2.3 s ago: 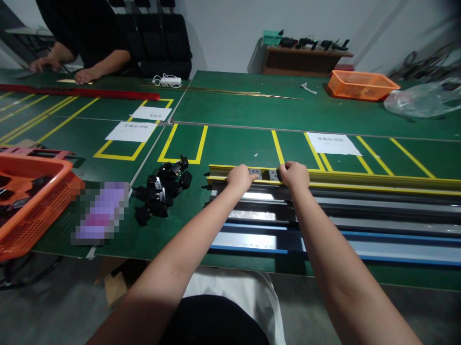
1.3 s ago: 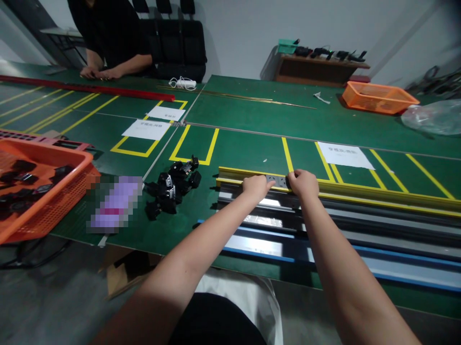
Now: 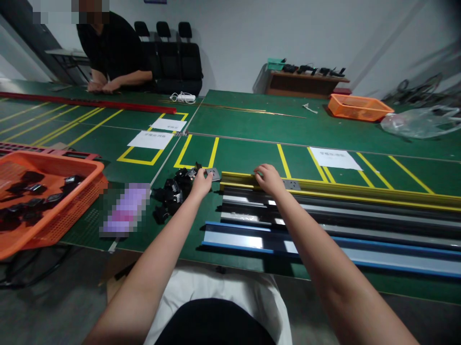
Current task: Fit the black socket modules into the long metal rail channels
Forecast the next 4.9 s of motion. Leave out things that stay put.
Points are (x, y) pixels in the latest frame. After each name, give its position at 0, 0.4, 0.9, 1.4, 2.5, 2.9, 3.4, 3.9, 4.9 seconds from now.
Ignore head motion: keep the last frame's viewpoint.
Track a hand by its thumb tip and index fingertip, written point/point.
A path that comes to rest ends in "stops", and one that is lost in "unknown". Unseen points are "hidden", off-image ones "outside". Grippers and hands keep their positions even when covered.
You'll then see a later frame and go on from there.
black socket module with grey face: (212, 174) (215, 177) (216, 179) (217, 179) (220, 178) (222, 178) (226, 178) (240, 179) (259, 182)
left hand: (211, 174)/(210, 172) (211, 172)/(213, 172) (214, 172)/(216, 174) (214, 172)/(217, 175) (223, 177)/(220, 178) (222, 180)/(220, 183) (226, 179)/(221, 184) (244, 181)/(237, 186) (264, 183)/(253, 184)
right hand: (256, 174)/(254, 173) (236, 175)/(239, 177) (236, 175)/(239, 177) (236, 175)/(240, 177) (241, 174)/(241, 174) (292, 176)/(292, 181) stops

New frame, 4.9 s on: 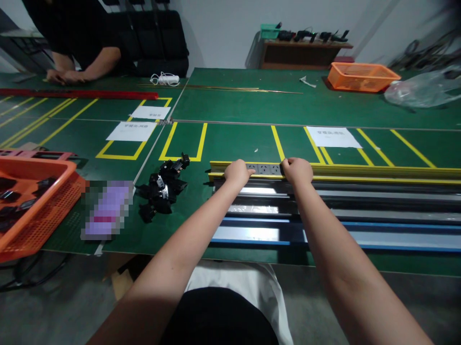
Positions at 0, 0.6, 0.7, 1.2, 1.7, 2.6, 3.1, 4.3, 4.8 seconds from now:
black socket module with grey face: hidden hidden hidden (164, 178) (172, 178) (192, 180) (201, 185) stops
left hand: (256, 171)/(245, 172) (254, 171)/(248, 176) (249, 172)/(247, 173) (171, 177)/(175, 174) (178, 180)/(178, 175) (196, 180)/(190, 172) (201, 182)/(197, 180) (200, 181)/(200, 180) (203, 182)/(203, 182)
right hand: (287, 161)/(287, 166) (287, 160)/(287, 166) (287, 160)/(287, 166) (287, 161)/(288, 166) (286, 163)/(284, 165) (276, 169)/(279, 161) (268, 199)/(265, 195) (257, 198)/(256, 195) (261, 183)/(261, 175)

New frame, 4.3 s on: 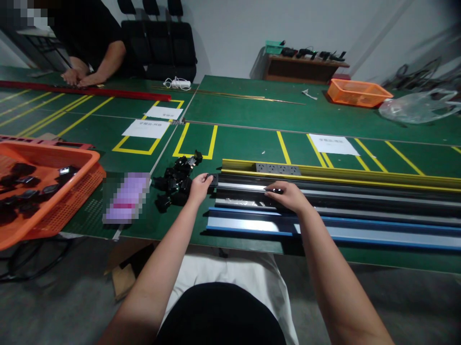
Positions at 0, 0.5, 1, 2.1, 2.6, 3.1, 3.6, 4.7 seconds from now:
black socket module with grey face: (212, 180) (213, 179) (221, 181) (263, 183) (272, 186) (276, 186) (276, 184) hidden
left hand: (214, 176)/(212, 176) (216, 177)/(215, 177) (217, 180)/(217, 181) (265, 186)/(260, 187) (271, 185)/(273, 187) (267, 192)/(279, 192) (267, 187)/(275, 188) (190, 180)/(186, 170)
right hand: (266, 193)/(265, 191) (270, 181)/(270, 173) (273, 177)/(268, 173) (273, 176)/(268, 173) (276, 175)/(269, 174) (276, 175)/(270, 174) (276, 176)/(270, 175) (285, 183)/(271, 174)

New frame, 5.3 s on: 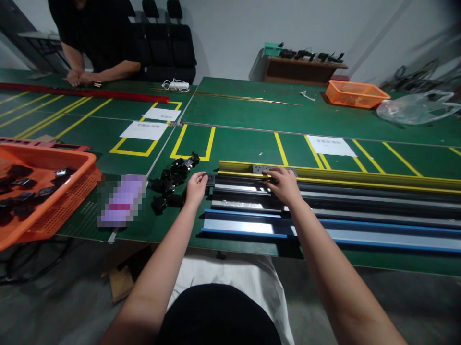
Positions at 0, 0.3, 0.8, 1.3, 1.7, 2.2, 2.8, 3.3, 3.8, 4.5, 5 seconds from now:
black socket module with grey face: (210, 179) (210, 180) (208, 180) (210, 183) (211, 183) (215, 182) (223, 182) (229, 182) (235, 183) (253, 185) (263, 185)
left hand: (206, 176)/(206, 173) (207, 177)/(207, 174) (205, 177)/(206, 173) (207, 179)/(209, 175) (208, 180)/(211, 175) (215, 180)/(213, 173) (220, 185)/(220, 184) (224, 187)/(226, 184) (222, 190)/(231, 184) (241, 191)/(248, 187) (253, 191)/(259, 189)
right hand: (266, 181)/(264, 172) (259, 180)/(260, 169) (244, 179)/(239, 167) (240, 179)/(236, 171) (241, 178)/(237, 173) (241, 178)/(238, 174) (241, 179)/(240, 175) (263, 179)/(259, 178) (279, 181)/(271, 175) stops

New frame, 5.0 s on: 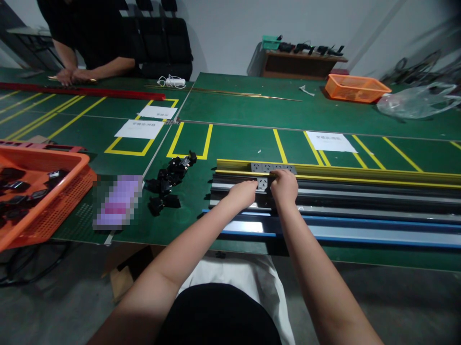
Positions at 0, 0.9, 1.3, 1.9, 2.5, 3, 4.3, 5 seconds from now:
black socket module with grey face: (171, 200) (171, 200) (171, 200) (174, 199) (193, 181) (204, 176) (208, 180) (209, 180)
left hand: (251, 189)/(258, 187) (265, 190)/(267, 191) (215, 187)/(219, 181) (176, 202)/(174, 196) (201, 184)/(197, 176) (205, 172)/(203, 172) (206, 176)/(207, 180) (207, 177)/(204, 184)

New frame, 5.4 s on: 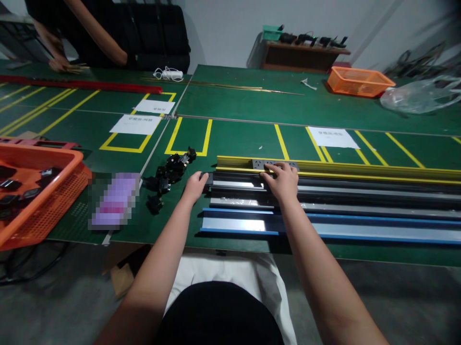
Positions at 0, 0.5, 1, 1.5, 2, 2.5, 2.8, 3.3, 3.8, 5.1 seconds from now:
black socket module with grey face: (209, 178) (209, 179) (208, 178) (208, 179) (209, 178) (210, 178) (209, 178) (207, 181) (217, 179) (222, 179)
left hand: (208, 174)/(206, 181) (209, 174)/(207, 180) (209, 174)/(207, 181) (208, 174)/(206, 180) (207, 174)/(209, 173) (210, 174)/(211, 172) (207, 174)/(206, 172) (201, 175)/(203, 177) (210, 178)/(210, 180) (212, 181)/(217, 179)

